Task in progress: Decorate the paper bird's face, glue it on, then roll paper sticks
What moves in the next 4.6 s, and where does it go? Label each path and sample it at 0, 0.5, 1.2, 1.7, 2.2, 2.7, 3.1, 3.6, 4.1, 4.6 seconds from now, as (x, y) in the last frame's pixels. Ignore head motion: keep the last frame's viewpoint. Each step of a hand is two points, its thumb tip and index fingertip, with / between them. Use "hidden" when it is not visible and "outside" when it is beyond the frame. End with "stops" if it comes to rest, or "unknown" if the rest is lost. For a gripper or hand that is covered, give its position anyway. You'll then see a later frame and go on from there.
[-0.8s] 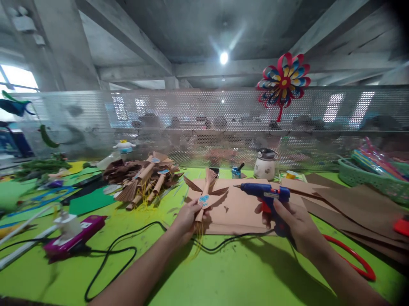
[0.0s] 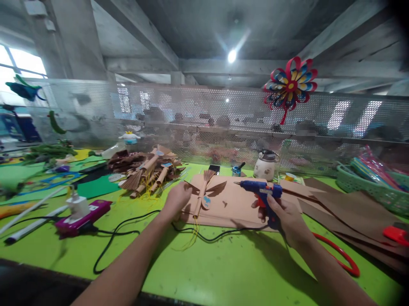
blue hot glue gun: (264, 190) (264, 190) (262, 191) (266, 185) (261, 188) (255, 188) (251, 186) (249, 184) (255, 186) (256, 187)
translucent glue stick: hidden hidden (208, 167) (250, 188) (272, 198) (265, 198) (262, 195) (309, 192) (318, 198) (317, 201)
left hand: (190, 188)/(189, 187) (181, 184)/(182, 185) (202, 186)/(201, 185) (250, 208)/(249, 210) (274, 222)/(272, 220) (266, 221)/(264, 219) (261, 217)/(260, 216) (256, 212)/(254, 210) (259, 215)/(247, 202) (260, 216)/(248, 204)
right hand: (268, 199)/(256, 198) (268, 198)/(256, 203) (266, 197)/(255, 203) (273, 192)/(257, 194) (269, 195)/(253, 197) (267, 196)/(254, 203) (259, 207)/(255, 205) (292, 189)/(288, 188) (299, 192)/(295, 189) (294, 195)/(292, 192)

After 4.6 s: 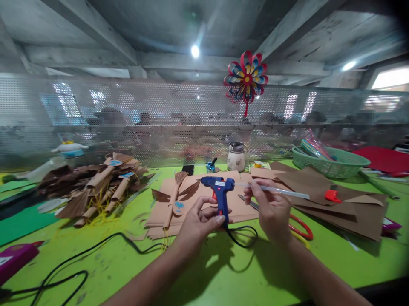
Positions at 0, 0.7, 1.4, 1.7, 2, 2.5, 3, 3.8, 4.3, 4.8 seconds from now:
translucent glue stick: (273, 190) (271, 189) (270, 191) (269, 194) (263, 190) (261, 191) (260, 191) (258, 192) (263, 198) (257, 194)
left hand: (225, 217)/(214, 206) (228, 222)/(215, 208) (231, 225)/(218, 212) (226, 222)/(216, 211) (222, 220)/(214, 209) (221, 221)/(214, 210) (221, 221)/(215, 212) stops
right hand: (254, 187)/(253, 184) (251, 187)/(251, 191) (252, 187)/(250, 199) (252, 188)/(250, 183) (245, 192)/(245, 188) (244, 190)/(244, 191) (243, 189)/(246, 195) (241, 190)/(243, 194) (242, 190)/(243, 197) (239, 191)/(240, 192)

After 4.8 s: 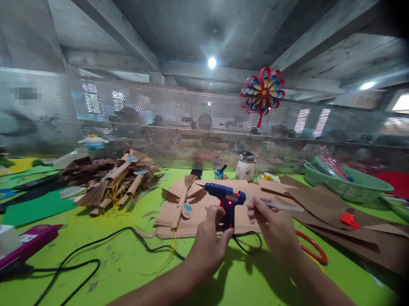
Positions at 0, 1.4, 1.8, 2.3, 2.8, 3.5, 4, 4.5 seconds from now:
translucent glue stick: (274, 205) (276, 205) (278, 207) (278, 208) (277, 205) (278, 208) (275, 207) (261, 203)
right hand: (256, 200)/(256, 201) (255, 201)/(257, 205) (256, 202)/(255, 205) (255, 203)/(256, 208) (255, 202)/(258, 211) (254, 202)/(255, 206) (253, 202)/(256, 209) (243, 206)/(238, 206)

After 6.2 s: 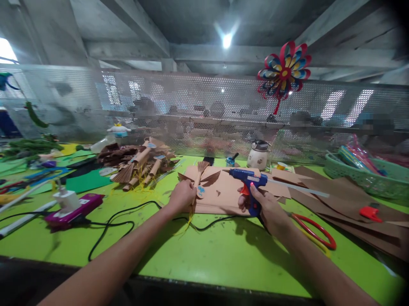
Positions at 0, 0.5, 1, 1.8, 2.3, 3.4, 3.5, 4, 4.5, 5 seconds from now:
brown paper bird with pleated wings: (197, 181) (196, 182) (192, 170) (208, 169) stops
blue hot glue gun: (252, 178) (244, 182) (240, 177) (241, 183) (243, 186) (245, 185) (246, 185) (246, 184) (247, 184) (245, 187)
translucent glue stick: (298, 188) (286, 189) (284, 183) (285, 197) (286, 200) (290, 198) (292, 197) (292, 196) (293, 196) (292, 199)
left hand: (194, 189)/(192, 191) (195, 192)/(192, 196) (190, 183)/(188, 177) (203, 185)/(206, 192) (206, 187)/(210, 193) stops
right hand: (253, 187)/(241, 189) (244, 191)/(234, 194) (241, 187)/(231, 191) (235, 195)/(232, 203) (237, 197)/(232, 203) (237, 196)/(232, 201) (239, 195)/(233, 199) (239, 195)/(237, 204) (240, 194)/(239, 206) (237, 197)/(240, 210)

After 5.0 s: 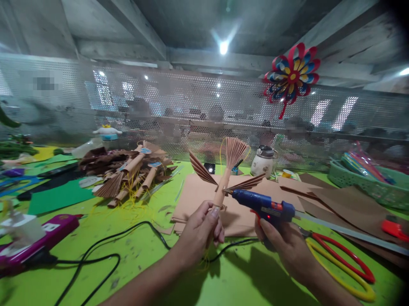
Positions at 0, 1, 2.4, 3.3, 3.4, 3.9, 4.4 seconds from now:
right hand: (262, 223)/(264, 238) (265, 217)/(262, 230) (265, 222)/(261, 227) (264, 224)/(268, 235) (263, 225)/(268, 236) (264, 224)/(266, 231) (263, 224)/(266, 231)

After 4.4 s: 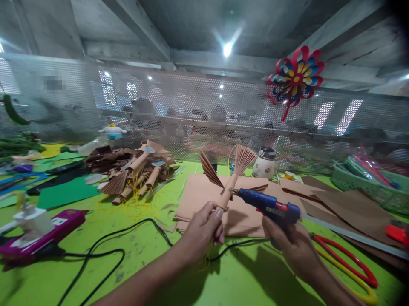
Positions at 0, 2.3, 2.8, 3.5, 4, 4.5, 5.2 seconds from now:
brown paper bird with pleated wings: (229, 189) (180, 170) (182, 170) (221, 190) (234, 196) (236, 196) (236, 199)
round paper face with blue eyes: hidden hidden (200, 204) (246, 194) (248, 187) (247, 193) (241, 197)
blue hot glue gun: (276, 208) (229, 179) stops
left hand: (225, 210)/(225, 218) (186, 183)/(187, 185) (187, 186)/(188, 187) (220, 209)/(220, 215) (230, 218)/(234, 226) (232, 219)/(232, 226) (233, 221)/(235, 227)

